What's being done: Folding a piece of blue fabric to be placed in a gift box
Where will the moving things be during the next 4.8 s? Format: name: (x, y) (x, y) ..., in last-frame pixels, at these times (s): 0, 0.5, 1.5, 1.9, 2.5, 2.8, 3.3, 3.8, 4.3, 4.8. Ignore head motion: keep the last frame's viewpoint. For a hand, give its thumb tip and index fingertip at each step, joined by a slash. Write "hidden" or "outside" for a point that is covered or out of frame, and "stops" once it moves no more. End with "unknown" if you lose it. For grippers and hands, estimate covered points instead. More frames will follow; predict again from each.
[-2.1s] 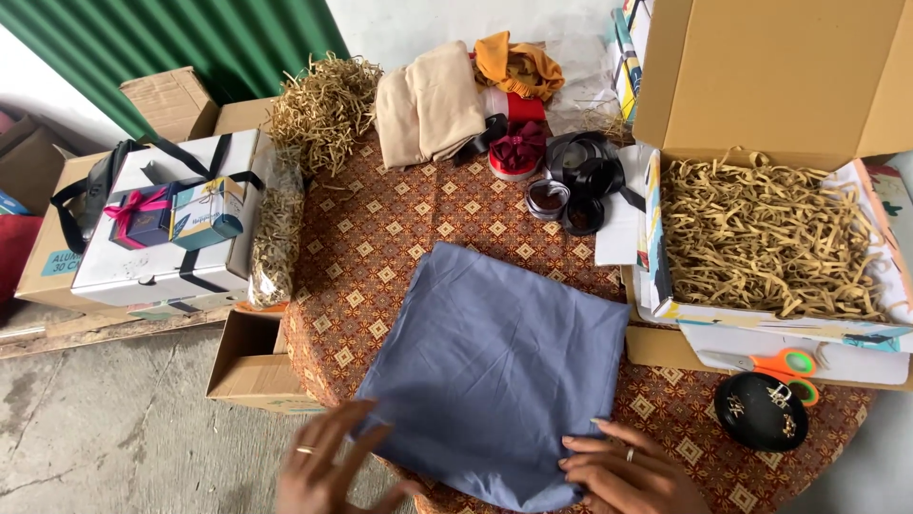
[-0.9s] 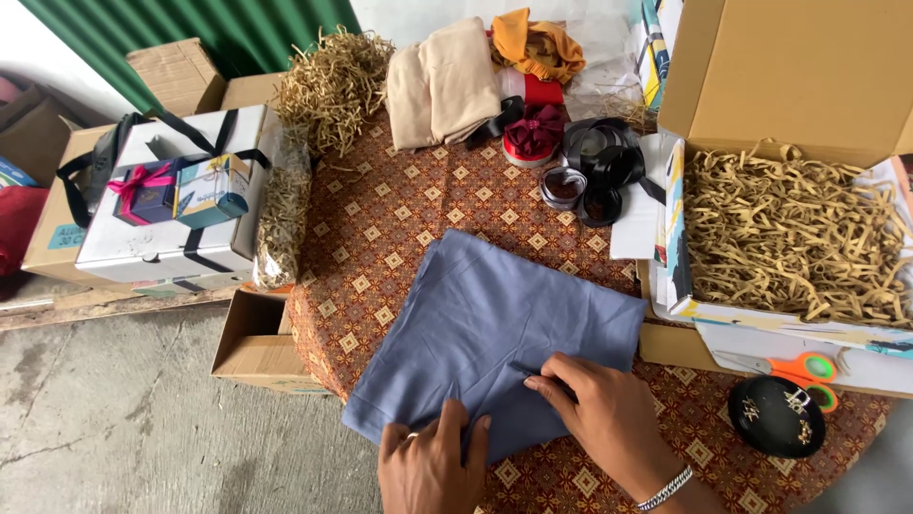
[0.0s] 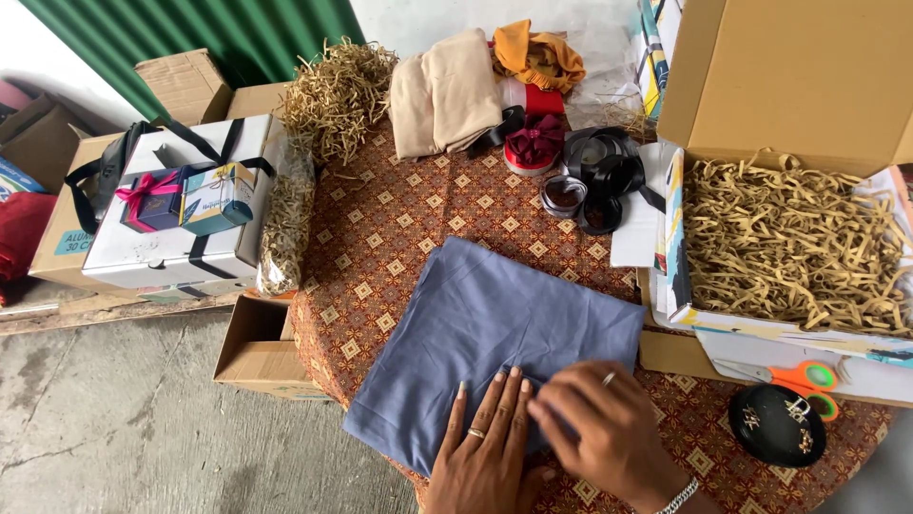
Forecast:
blue fabric: (495, 356) (495, 357) (501, 363) (502, 373) stops
left hand: (562, 469)/(527, 384) (483, 388)/(469, 324) (478, 274)/(466, 262) (470, 314)/(493, 294) (495, 377)/(517, 348) (503, 388)/(500, 359) (482, 370)/(490, 363) (490, 371)/(500, 317) (485, 364)/(496, 307) (531, 440)/(518, 361)
right hand: (529, 403)/(545, 403) (510, 444)/(487, 402) (497, 471)/(477, 389) (503, 468)/(479, 391) (506, 457)/(500, 407) (511, 455)/(513, 415) (495, 465)/(487, 375) (494, 463)/(488, 374) (495, 466)/(490, 368) (541, 413)/(522, 392)

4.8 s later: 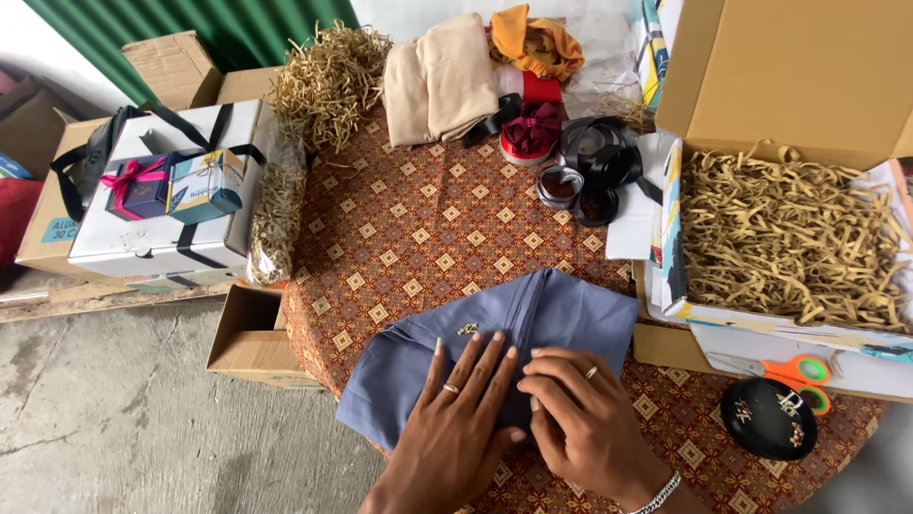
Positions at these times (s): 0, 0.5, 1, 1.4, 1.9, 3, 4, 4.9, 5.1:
blue fabric: (492, 367) (492, 365) (492, 365) (491, 365) (491, 365) (525, 355) stops
left hand: (525, 429)/(513, 351) (484, 408)/(448, 323) (397, 397)/(363, 341) (360, 412)/(347, 424) (363, 399)/(355, 412) (514, 347)/(507, 347) (498, 362)/(471, 287) (509, 409)/(478, 326) (523, 424)/(483, 323)
right hand: (535, 402)/(516, 382) (492, 427)/(483, 350) (490, 427)/(484, 352) (493, 425)/(481, 364) (478, 447)/(464, 368) (484, 453)/(478, 381) (522, 397)/(501, 347) (520, 389)/(509, 345) (536, 375)/(529, 340)

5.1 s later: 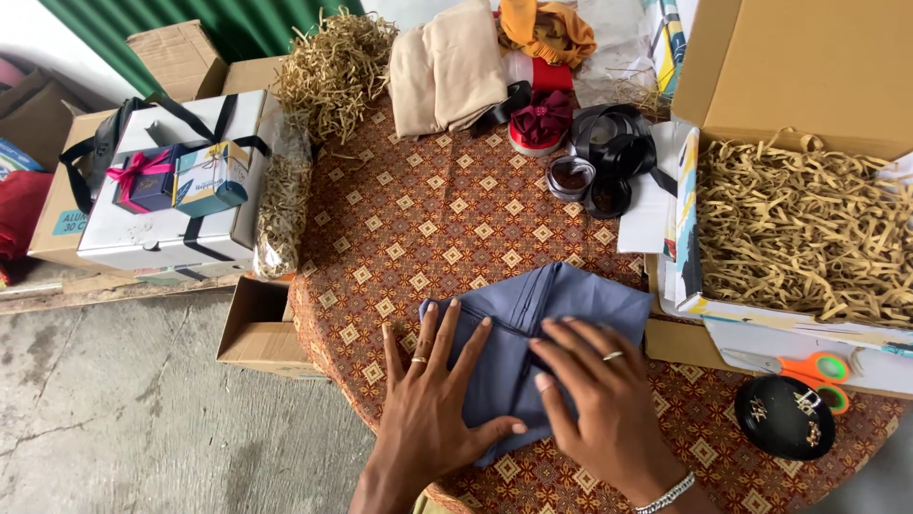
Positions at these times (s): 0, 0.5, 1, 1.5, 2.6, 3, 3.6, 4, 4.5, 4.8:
blue fabric: (528, 357) (527, 357) (524, 357) (529, 356) (528, 358) (528, 357) (527, 358) (527, 357) (522, 359) (508, 360)
left hand: (527, 425)/(487, 322) (534, 424)/(511, 328) stops
right hand: (541, 377)/(534, 340) (594, 353)/(599, 324) (591, 357)/(631, 308) (605, 341)/(638, 292) (599, 356)/(639, 308) (600, 355)/(641, 304) (606, 349)/(610, 313) (603, 353)/(604, 315) (570, 384)/(589, 303) (522, 412)/(526, 333)

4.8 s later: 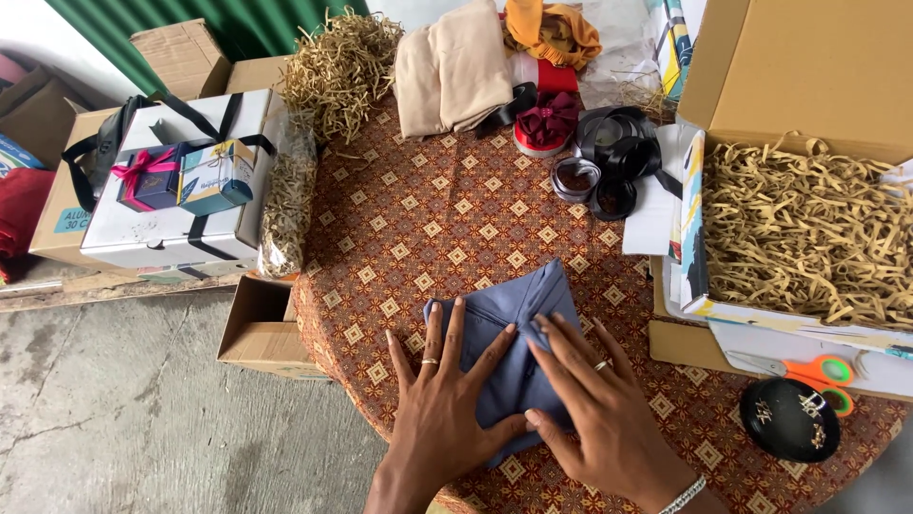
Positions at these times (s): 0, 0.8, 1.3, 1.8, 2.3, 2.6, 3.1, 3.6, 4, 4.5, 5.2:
left hand: (535, 416)/(515, 327) (532, 421)/(504, 325) (533, 422)/(496, 314) (551, 351)/(567, 313) (551, 333)/(570, 300) (549, 332)/(569, 297) (546, 336)/(572, 291) (550, 338)/(573, 293) (547, 339)/(568, 291) (547, 338)/(567, 291) (527, 351)/(530, 272)
right hand: (527, 413)/(531, 334) (512, 424)/(501, 355) (509, 434)/(502, 359) (505, 439)/(511, 370) (508, 476)/(478, 423) (507, 502)/(472, 447) outside/(474, 446) (515, 507)/(500, 473) (577, 420)/(572, 401) (487, 429)/(529, 389) (489, 435)/(526, 367)

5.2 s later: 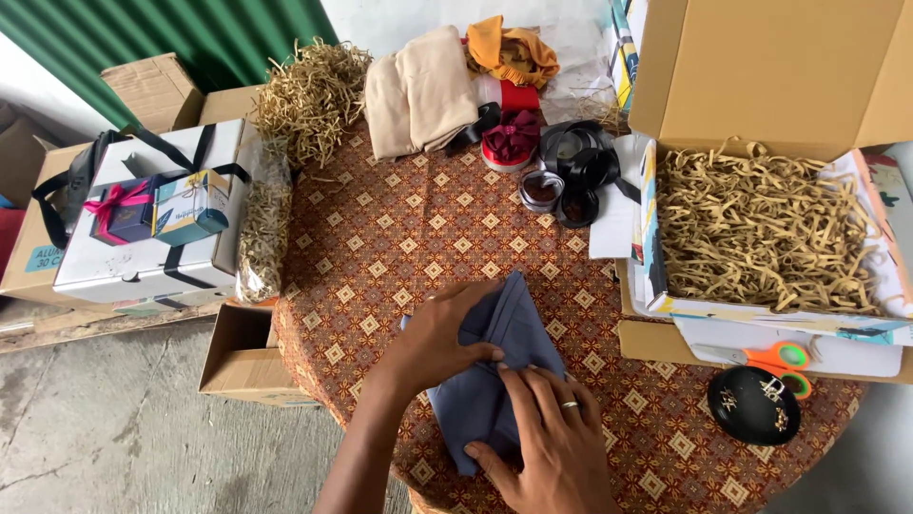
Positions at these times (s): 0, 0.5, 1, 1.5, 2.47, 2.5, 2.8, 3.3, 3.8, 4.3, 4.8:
blue fabric: (492, 370) (492, 367) (492, 368) (510, 389) (526, 381) (525, 380) (526, 378) (510, 372) stops
left hand: (502, 355)/(500, 279) (496, 354)/(467, 304) (490, 365)/(486, 310) (506, 396)/(503, 342) (464, 384)/(445, 354) (468, 389)/(451, 360) (490, 418)/(481, 357) (491, 423)/(459, 323) (486, 409)/(494, 342) (482, 413)/(509, 356) (482, 412)/(510, 368)
right hand: (468, 440)/(501, 371) (469, 441)/(499, 372) (484, 433)/(511, 363) (527, 401)/(553, 293) (533, 396)/(551, 339) (533, 394)/(552, 339) (536, 390)/(559, 330) (524, 368)/(560, 288) (520, 380)/(491, 337) (516, 372)/(513, 313) (532, 359)/(542, 312)

